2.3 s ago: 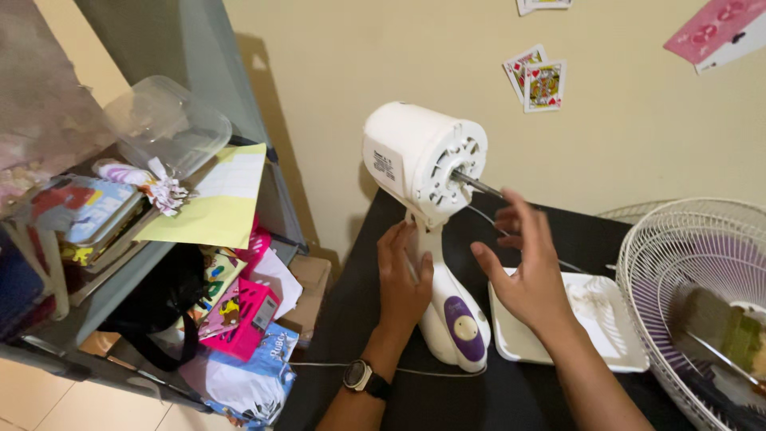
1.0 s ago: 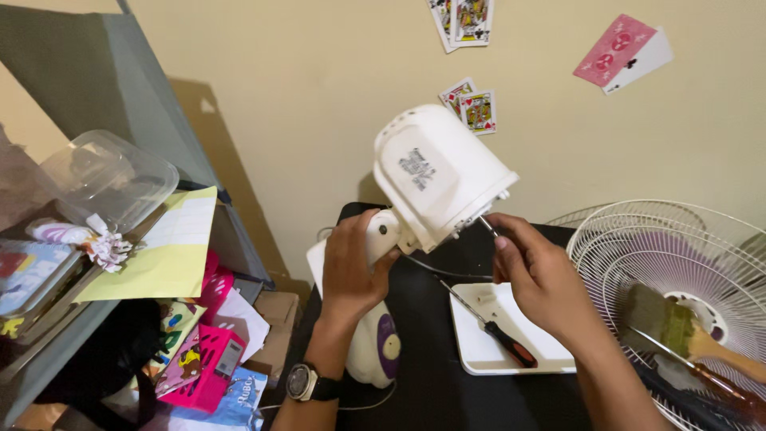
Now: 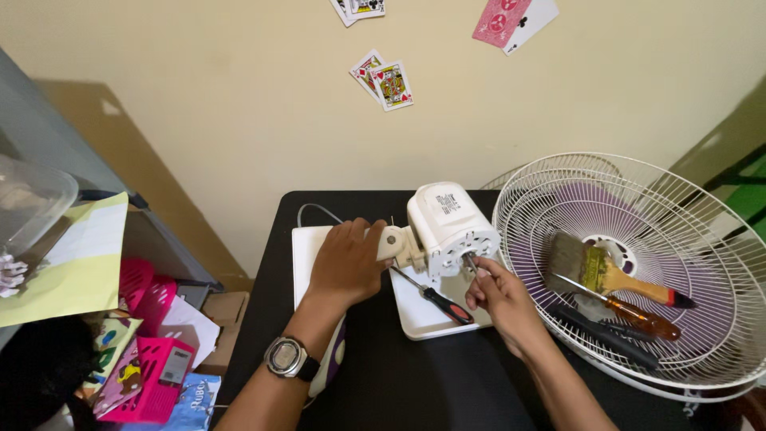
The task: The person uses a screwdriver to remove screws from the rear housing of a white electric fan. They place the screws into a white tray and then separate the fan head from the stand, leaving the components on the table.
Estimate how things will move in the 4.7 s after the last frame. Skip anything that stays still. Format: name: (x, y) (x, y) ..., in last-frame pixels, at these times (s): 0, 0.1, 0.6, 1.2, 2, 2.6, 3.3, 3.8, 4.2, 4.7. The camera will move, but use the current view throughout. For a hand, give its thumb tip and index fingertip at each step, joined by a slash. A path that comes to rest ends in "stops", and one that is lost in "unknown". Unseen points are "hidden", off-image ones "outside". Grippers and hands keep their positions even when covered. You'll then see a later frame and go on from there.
white electric fan body with motor and purple panel: (409, 245) (411, 245) (413, 252) (415, 252) (414, 257) (415, 259) (409, 254) (402, 254) (400, 256) (381, 269)
left hand: (390, 262)/(381, 223) (392, 262)/(383, 222) (393, 266)/(386, 225) (392, 267)/(388, 228) (392, 272)/(388, 234) (396, 260)/(404, 229) (462, 227)/(421, 231) (447, 224)/(424, 213) (447, 228)/(427, 213) (399, 289)/(371, 250)
right hand: (477, 273)/(464, 265) (478, 275)/(465, 267) (475, 291)/(467, 283) (472, 294)/(467, 285) (454, 256)/(485, 222) (463, 256)/(488, 227) (471, 261)/(488, 230) (483, 257)/(490, 227) (465, 262)/(487, 219) (440, 271)/(467, 232)

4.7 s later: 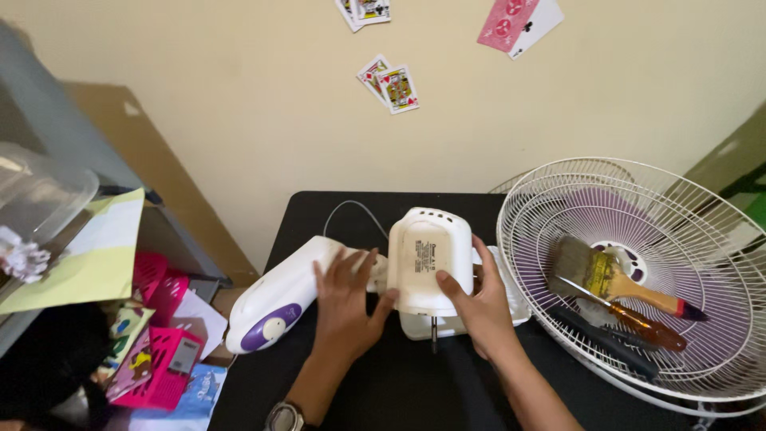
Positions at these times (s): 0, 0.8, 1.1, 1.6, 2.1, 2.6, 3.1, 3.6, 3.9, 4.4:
white electric fan body with motor and purple panel: (381, 271) (393, 253) (402, 252) (392, 251) (363, 257) (333, 255) (332, 256) (338, 253) (344, 247) (340, 245)
screwdriver with black and red handle: (441, 292) (441, 292) (441, 292) (441, 292) (441, 292) (441, 292) (441, 292) (434, 280) (439, 277) (447, 267)
left hand: (397, 290)/(372, 251) (360, 243)/(364, 217) (363, 238)/(378, 215) (380, 276)/(380, 246) (387, 328)/(363, 262) (355, 311)/(336, 264) (350, 302)/(334, 266) (364, 285)/(352, 266) (403, 264)/(390, 242) (411, 281)/(394, 247)
right hand: (438, 274)/(468, 237) (451, 275)/(496, 237) (454, 279)/(504, 250) (437, 290)/(495, 248) (395, 289)/(449, 254) (367, 298)/(416, 268) (390, 291)/(413, 278) (447, 284)/(449, 272) (438, 286)/(436, 269) (443, 282)/(451, 266)

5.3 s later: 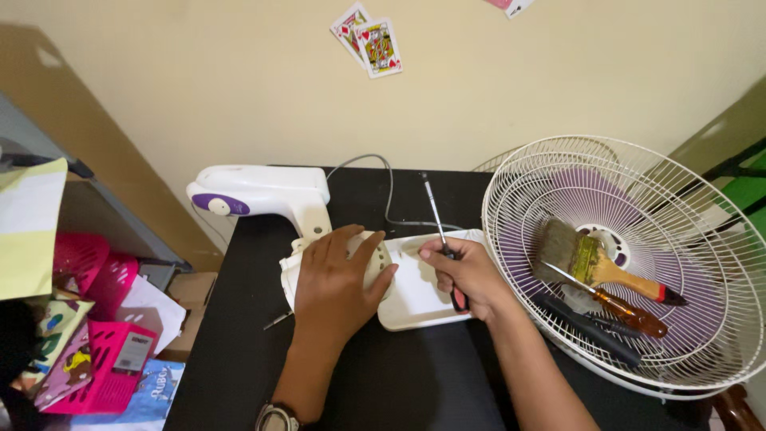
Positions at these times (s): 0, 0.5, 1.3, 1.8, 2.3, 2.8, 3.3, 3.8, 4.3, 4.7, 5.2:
small white plastic knob: hidden hidden hidden (398, 250) (398, 250) (396, 251) (406, 237) (416, 245) (421, 267) stops
left hand: (391, 267)/(378, 232) (413, 264)/(415, 244) (397, 249)/(392, 238) (385, 250)/(380, 239) (385, 250)/(379, 240) (384, 249)/(377, 241) (385, 250)/(378, 239) (383, 251)/(376, 240) (386, 252)/(380, 242) (386, 256)/(379, 249) (381, 256)/(370, 256)
right hand: (425, 255)/(424, 257) (433, 254)/(428, 257) (444, 254)/(435, 257) (440, 256)/(450, 243) (434, 262)/(443, 237) (415, 259)/(407, 245) (418, 250)/(417, 238) (425, 255)/(427, 244) (426, 273)/(429, 262) (445, 254)/(446, 229) (446, 248)/(436, 227)

